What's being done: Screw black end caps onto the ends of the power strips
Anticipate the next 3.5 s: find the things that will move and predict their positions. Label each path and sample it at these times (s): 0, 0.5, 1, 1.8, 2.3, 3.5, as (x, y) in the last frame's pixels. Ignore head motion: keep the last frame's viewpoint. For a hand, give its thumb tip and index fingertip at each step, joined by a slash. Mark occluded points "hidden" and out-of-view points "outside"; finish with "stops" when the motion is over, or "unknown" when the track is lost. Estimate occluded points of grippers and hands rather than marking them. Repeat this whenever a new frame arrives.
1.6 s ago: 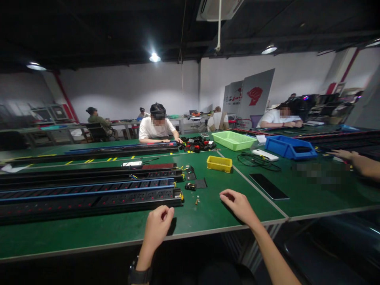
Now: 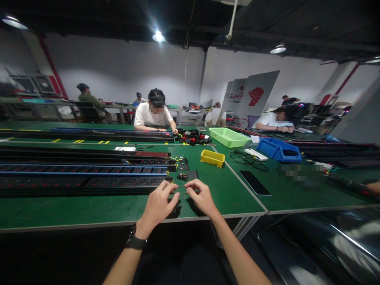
left hand: (177, 193)/(178, 190) (176, 181)/(177, 182) (172, 173)/(171, 175) stops
right hand: (188, 188)/(185, 188) (181, 182)/(184, 178) (192, 182)/(191, 181) stops

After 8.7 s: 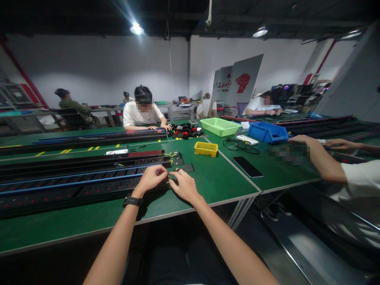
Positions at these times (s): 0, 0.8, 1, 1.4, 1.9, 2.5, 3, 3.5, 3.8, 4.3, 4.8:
left hand: (166, 173)/(167, 175) (165, 176)/(167, 177) (166, 176)/(167, 177) (167, 174)/(168, 178) (168, 176)/(167, 180) (169, 179)/(167, 177) (167, 177)/(165, 178) (168, 177)/(164, 182) (170, 177)/(167, 181) stops
right hand: (171, 180)/(170, 174) (171, 180)/(171, 177) (171, 180)/(171, 177) (172, 179)/(171, 178) (172, 180)/(171, 178) (173, 178)/(172, 180) (173, 177)/(172, 179) (174, 177)/(173, 180) (176, 178)/(174, 180) (190, 174)/(187, 170) (200, 178)/(197, 176)

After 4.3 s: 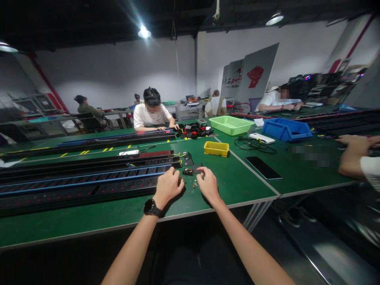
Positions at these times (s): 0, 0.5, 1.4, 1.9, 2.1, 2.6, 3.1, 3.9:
right hand: (200, 174)/(197, 170) (210, 178)/(207, 176) (210, 179)/(207, 178) (210, 179)/(207, 178) (210, 179)/(207, 178) (210, 180)/(207, 178) (210, 180)/(207, 178) (190, 173)/(189, 172)

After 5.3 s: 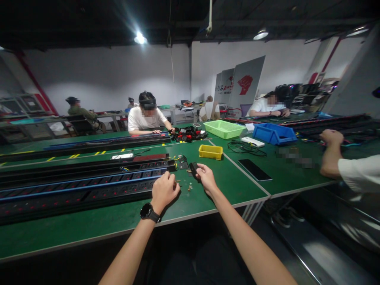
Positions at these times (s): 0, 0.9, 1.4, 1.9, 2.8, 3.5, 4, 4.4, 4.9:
black end cap: (194, 169) (191, 174) (195, 173) (190, 174) (185, 178) (184, 181) stops
right hand: (195, 168)/(195, 166) (192, 180)/(189, 172) (191, 179)/(191, 176) (186, 180)/(187, 178) (184, 184)/(186, 185) (182, 187)/(187, 187) (182, 188)/(187, 189) (182, 189)/(186, 190) (180, 189)/(184, 186)

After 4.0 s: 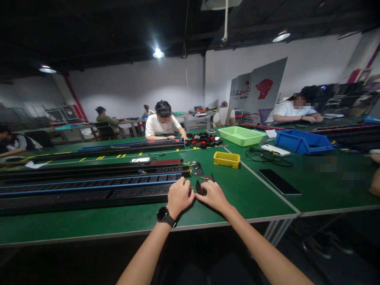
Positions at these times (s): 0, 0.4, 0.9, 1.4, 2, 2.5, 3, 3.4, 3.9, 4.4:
right hand: (197, 193)/(202, 196) (197, 194)/(201, 196) (195, 194)/(199, 192) (195, 194)/(196, 182) (195, 195)/(195, 183) (197, 194)/(195, 182) (200, 193)/(195, 182) (199, 194)/(194, 183) (196, 195)/(191, 184) (197, 195)/(191, 183)

